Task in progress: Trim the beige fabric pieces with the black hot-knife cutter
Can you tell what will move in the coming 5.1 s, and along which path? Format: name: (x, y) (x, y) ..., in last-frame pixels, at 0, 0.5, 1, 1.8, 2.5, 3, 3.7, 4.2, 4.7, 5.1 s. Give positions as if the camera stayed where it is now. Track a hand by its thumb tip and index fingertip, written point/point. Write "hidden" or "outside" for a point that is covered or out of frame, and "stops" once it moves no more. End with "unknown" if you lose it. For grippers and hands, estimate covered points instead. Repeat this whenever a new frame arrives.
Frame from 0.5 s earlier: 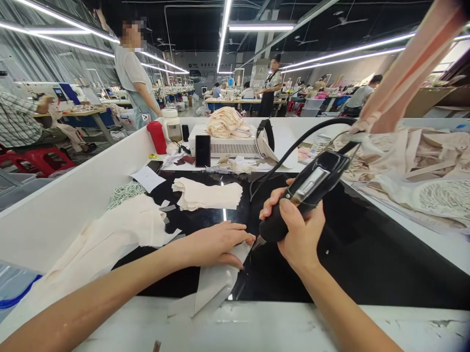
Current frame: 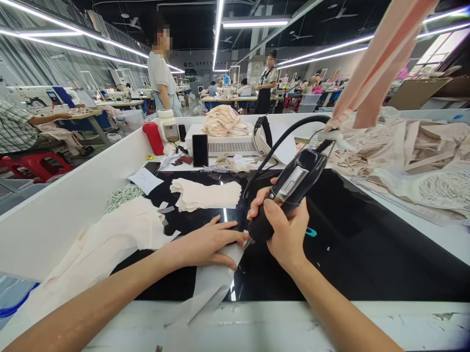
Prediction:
black hot-knife cutter: (286, 192) (290, 193) (286, 200) (283, 208) (286, 208) (290, 207) (307, 212) (317, 219) (316, 218) (312, 206)
beige fabric piece: (211, 281) (214, 280) (213, 280) (216, 280) (229, 272) (224, 267) (222, 272) (226, 273) (220, 277) (222, 278)
left hand: (238, 268)/(241, 253) (241, 269)/(243, 253) (241, 270)/(247, 251) (240, 272)/(248, 248) (222, 267)/(226, 275) (205, 254)/(224, 261) (219, 242)/(236, 242) (216, 246)/(232, 247) (222, 248)/(233, 248) (222, 248)/(232, 248)
right hand: (259, 198)/(271, 192) (259, 199)/(272, 187) (256, 207)/(270, 193) (255, 215)/(264, 199) (260, 209)/(273, 194) (264, 207)/(274, 195) (277, 219)/(285, 202) (286, 225)/(291, 205) (285, 226)/(294, 205) (278, 212)/(289, 195)

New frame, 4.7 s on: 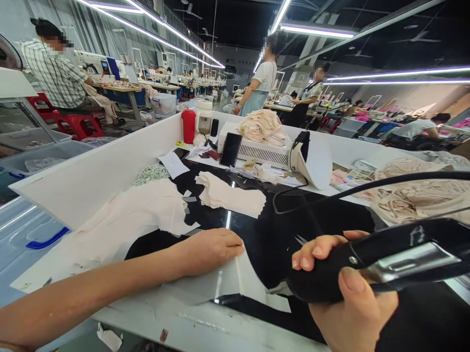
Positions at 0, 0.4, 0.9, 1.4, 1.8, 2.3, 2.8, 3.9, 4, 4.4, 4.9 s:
black hot-knife cutter: (382, 262) (377, 246) (324, 202) (323, 205) (331, 208) (322, 206) (334, 214) (338, 221) (334, 220) (334, 222) (356, 232)
beige fabric piece: (224, 279) (225, 280) (229, 281) (229, 281) (228, 280) (227, 280) (227, 279) (236, 280) stops
left hand: (232, 251)/(242, 255) (231, 251)/(241, 254) (232, 253)/(243, 255) (232, 254)/(243, 254) (230, 252)/(241, 254) (230, 252)/(241, 254) (227, 251)/(239, 257) (230, 264)/(241, 268) (232, 265)/(243, 269) (233, 270)/(245, 271) (233, 270)/(243, 272)
right hand: (339, 259)/(344, 237) (330, 240)/(339, 224) (288, 199)/(305, 194) (286, 201)/(302, 196) (295, 204)/(311, 199) (284, 203)/(302, 197) (295, 209)/(310, 203) (300, 217)/(314, 208) (297, 217)/(312, 208) (297, 218)/(313, 210) (311, 225)/(328, 217)

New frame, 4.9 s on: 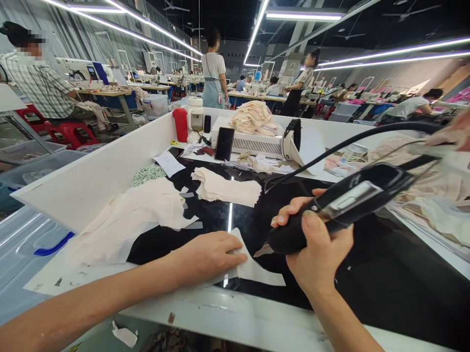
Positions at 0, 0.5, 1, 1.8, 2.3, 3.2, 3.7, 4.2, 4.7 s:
black hot-knife cutter: (339, 207) (388, 241) (378, 236) (338, 218) (327, 213) hidden hidden hidden (366, 184)
beige fabric piece: (239, 268) (218, 251) (215, 251) (214, 251) (216, 248) (232, 268) (232, 259) (220, 247) (234, 190)
left hand: (234, 258)/(244, 259) (244, 271)/(251, 275) (241, 272)/(251, 275) (240, 272)/(252, 275) (246, 273)/(253, 275) (256, 256)/(251, 251) (256, 236)/(252, 235) (230, 211)/(239, 203) (213, 171)/(220, 168)
right hand: (298, 205)/(316, 197) (331, 236)/(348, 219) (330, 232)/(346, 216) (296, 217)/(314, 205) (288, 210)/(307, 202) unknown

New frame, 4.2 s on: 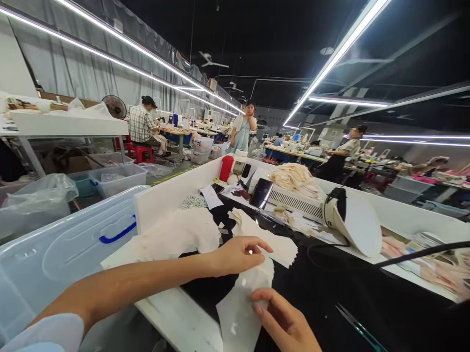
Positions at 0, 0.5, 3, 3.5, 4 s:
beige fabric piece: (246, 298) (269, 238) (264, 239) stops
left hand: (263, 260)/(273, 255) (249, 213)/(256, 212) (208, 220)/(204, 219) (206, 219)/(204, 217) (205, 216)/(203, 213)
right hand: (252, 298)/(248, 303) (291, 237)/(288, 239) (262, 260)/(260, 257) (256, 262)/(254, 260) (253, 263)/(250, 263)

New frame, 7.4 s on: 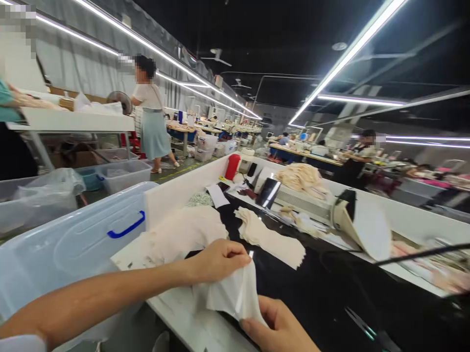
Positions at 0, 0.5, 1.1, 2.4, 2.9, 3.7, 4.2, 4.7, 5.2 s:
black hot-knife cutter: hidden outside outside outside outside outside outside outside (462, 305)
beige fabric piece: (231, 291) (240, 294) (263, 296) (258, 296) (247, 286) (245, 287) (245, 285) (249, 285) (250, 286)
left hand: (249, 260)/(238, 268) (259, 263)/(245, 272) (278, 332)/(263, 308) (253, 318)/(249, 303) (271, 335)/(255, 320) outside/(267, 331) outside/(273, 330) outside/(273, 329) outside/(274, 332)
right hand: (236, 327)/(239, 334) (237, 323)/(249, 328) (280, 281)/(264, 275) (288, 304)/(263, 285) (286, 305)/(263, 288) (288, 297)/(264, 277) unknown

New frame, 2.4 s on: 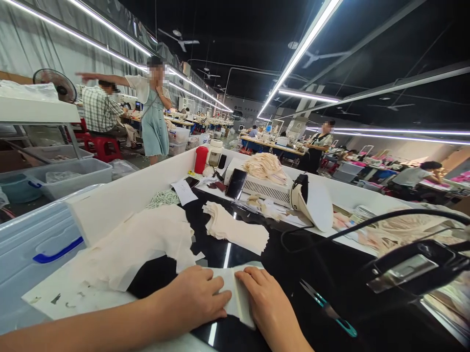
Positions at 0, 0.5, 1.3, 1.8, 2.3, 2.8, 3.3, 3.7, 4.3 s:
black hot-knife cutter: (402, 274) (402, 274) (402, 274) (402, 274) (389, 272) (378, 272) (378, 280) (370, 284) (348, 305)
beige fabric piece: (229, 288) (219, 282) stops
left hand: (224, 313)/(220, 300) (240, 326)/(225, 315) (238, 346)/(237, 322) outside/(241, 320) (243, 345)/(241, 320) (241, 346)/(242, 323) (244, 343)/(242, 323) (242, 342)/(241, 326) (245, 347)/(240, 340)

